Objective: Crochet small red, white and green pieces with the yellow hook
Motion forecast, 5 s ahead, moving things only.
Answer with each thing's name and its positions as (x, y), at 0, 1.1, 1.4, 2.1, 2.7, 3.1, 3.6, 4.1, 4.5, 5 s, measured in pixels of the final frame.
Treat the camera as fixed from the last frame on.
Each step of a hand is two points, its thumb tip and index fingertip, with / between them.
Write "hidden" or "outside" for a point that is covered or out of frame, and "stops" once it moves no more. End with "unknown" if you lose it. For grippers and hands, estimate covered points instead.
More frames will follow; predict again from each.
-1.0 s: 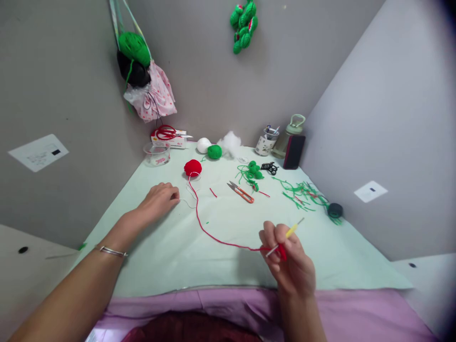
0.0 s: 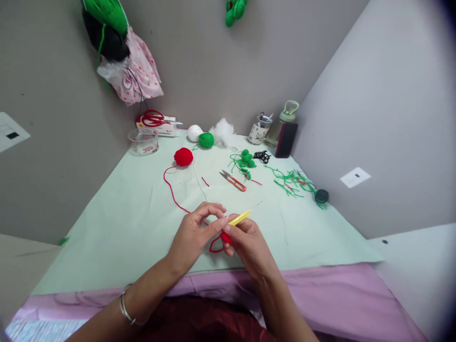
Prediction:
yellow crochet hook: (239, 219) (258, 224) (264, 226) (271, 247) (277, 236) (284, 222) (283, 226) (273, 218) (275, 215) (285, 231)
small red and white crochet piece: (227, 238) (243, 249) (247, 248) (239, 228) (242, 229) (230, 225) (225, 218) (236, 224) (234, 223) (233, 221)
left hand: (224, 217)/(220, 223) (230, 194)/(244, 195) (241, 205)/(245, 220) (244, 220)/(242, 201) (245, 220)/(244, 201) (236, 217)/(238, 202) (235, 213)/(235, 202) (241, 225)/(238, 202) (237, 219)/(240, 206) (235, 218)/(238, 205)
right hand: (222, 224)/(221, 227) (237, 231)/(237, 234) (240, 231)/(240, 236) (242, 224)/(239, 217) (248, 223)/(247, 219) (264, 217)/(256, 220) (254, 219)/(248, 217) (254, 214)/(248, 215) (259, 213)/(253, 219) (260, 222)/(250, 225)

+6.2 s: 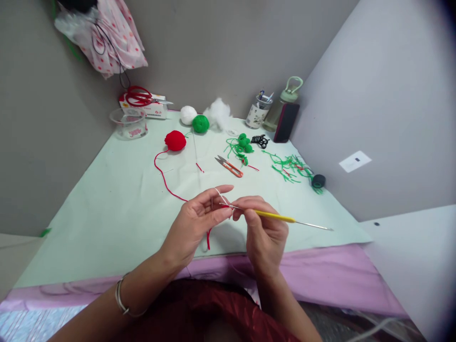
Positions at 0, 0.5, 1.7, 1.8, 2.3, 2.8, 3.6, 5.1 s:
yellow crochet hook: (274, 217) (274, 207) (276, 206) (275, 205) (275, 206) (274, 206) (280, 209) (286, 248)
small red and white crochet piece: (226, 207) (233, 214) (235, 213) (234, 213) (233, 214) (232, 221) (245, 231) (232, 212)
left hand: (234, 207)/(232, 189) (234, 211)/(238, 195) (234, 213)/(236, 189) (227, 202)/(237, 191) (236, 207)/(241, 192) (238, 215)/(243, 191) (239, 221)/(246, 194) (237, 210)/(236, 192)
right hand: (245, 208)/(238, 208) (254, 204)/(245, 207) (261, 202)/(253, 207) (261, 202)/(253, 207) (263, 203)/(254, 210) (262, 207)/(252, 215) (267, 211)/(255, 218) (250, 226)/(240, 222)

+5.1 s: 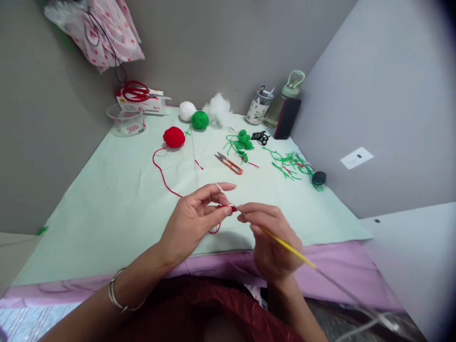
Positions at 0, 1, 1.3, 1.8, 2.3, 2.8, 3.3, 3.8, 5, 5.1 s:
yellow crochet hook: (286, 246) (276, 222) (258, 232) (271, 208) (275, 198) (284, 236) (267, 252) (288, 213) (279, 216) (280, 214)
left hand: (236, 207)/(236, 189) (236, 210)/(236, 188) (230, 202)/(233, 188) (232, 206)/(233, 189) (231, 208)/(233, 191) (233, 207)/(232, 188) (236, 210)/(240, 192) (232, 207)/(229, 182) stops
right hand: (249, 224)/(240, 220) (245, 208)/(237, 207) (237, 209)/(228, 205) (244, 203)/(236, 202) (261, 196)/(250, 205) (247, 219)/(236, 216) (241, 220)/(235, 217) (263, 209)/(252, 209) (253, 206)/(247, 203) (255, 205)/(248, 204)

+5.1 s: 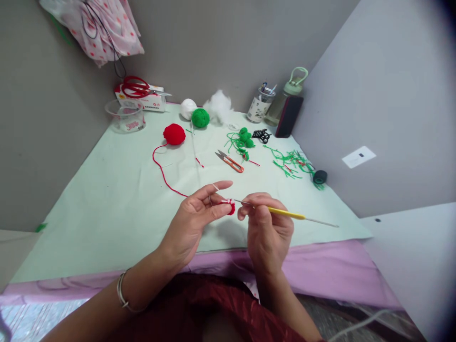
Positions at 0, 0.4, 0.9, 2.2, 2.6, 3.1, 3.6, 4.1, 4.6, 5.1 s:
yellow crochet hook: (283, 213) (276, 202) (264, 222) (263, 215) (270, 211) (282, 205) (267, 257) (279, 211) (282, 206) (274, 211)
small red and white crochet piece: (230, 208) (229, 212) (232, 210) (231, 205) (232, 205) (228, 209) (227, 206) (230, 212) (220, 201) (230, 208)
left hand: (234, 204)/(231, 183) (235, 205)/(237, 189) (235, 200)/(235, 185) (234, 202)/(229, 181) (233, 206)/(229, 180) (230, 202)/(230, 181) (233, 206)/(227, 181) (232, 205)/(231, 182) (227, 198)/(230, 185) (234, 203)/(232, 179)
right hand: (257, 204)/(250, 202) (261, 200)/(252, 203) (236, 208)/(236, 207) (237, 203)/(239, 202) (246, 202)/(241, 199) (263, 203)/(249, 205) (236, 223)/(228, 214) (256, 204)/(245, 205) (251, 202)/(242, 199) (248, 204)/(240, 201)

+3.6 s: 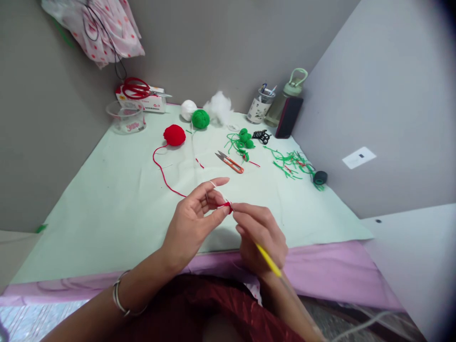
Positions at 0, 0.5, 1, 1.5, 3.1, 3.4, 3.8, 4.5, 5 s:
yellow crochet hook: (267, 258) (280, 212) (282, 207) (274, 212) (253, 255) (284, 227) (311, 240) (285, 211) (277, 204)
small red and white crochet piece: (227, 207) (231, 213) (220, 202) (230, 208) (229, 207) (222, 205) (255, 249) (222, 208) (233, 212)
left hand: (233, 207)/(227, 182) (232, 206)/(231, 183) (227, 199)/(230, 186) (234, 203)/(232, 180) (233, 208)/(232, 184) (228, 202)/(231, 189) (253, 247)/(267, 213) (229, 201)/(233, 189) (237, 213)/(235, 186)
right hand: (237, 224)/(228, 214) (257, 205)/(245, 206) (252, 203)/(242, 200) (248, 205)/(240, 202) (234, 222)/(226, 213) (254, 214)/(242, 207) (289, 238)/(273, 234) (265, 204)/(252, 203) (260, 201)/(250, 202)

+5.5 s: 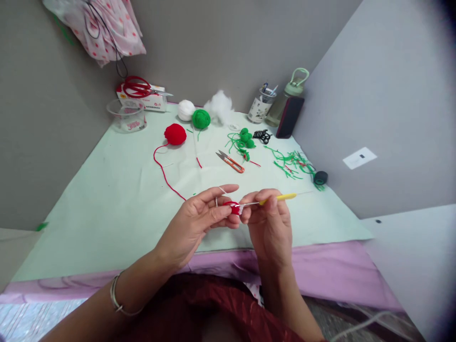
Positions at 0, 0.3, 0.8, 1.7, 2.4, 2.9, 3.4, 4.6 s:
yellow crochet hook: (278, 199) (294, 212) (248, 256) (282, 217) (278, 216) (280, 214) (276, 233) (280, 203)
small red and white crochet piece: (234, 208) (232, 209) (231, 208) (235, 211) (235, 209) (240, 206) (229, 209) (223, 211)
left hand: (237, 204)/(239, 189) (235, 205)/(235, 187) (237, 207)/(235, 183) (241, 211)/(239, 186) (240, 209)/(234, 183) (224, 191)/(235, 188) (229, 198)/(235, 185) (229, 205)/(238, 190)
right hand: (270, 196)/(258, 202) (272, 208)/(257, 210) (236, 223)/(224, 215) (254, 208)/(246, 208) (249, 210)/(238, 208) (256, 204)/(246, 205) (245, 214)/(235, 212) (264, 199)/(253, 204)

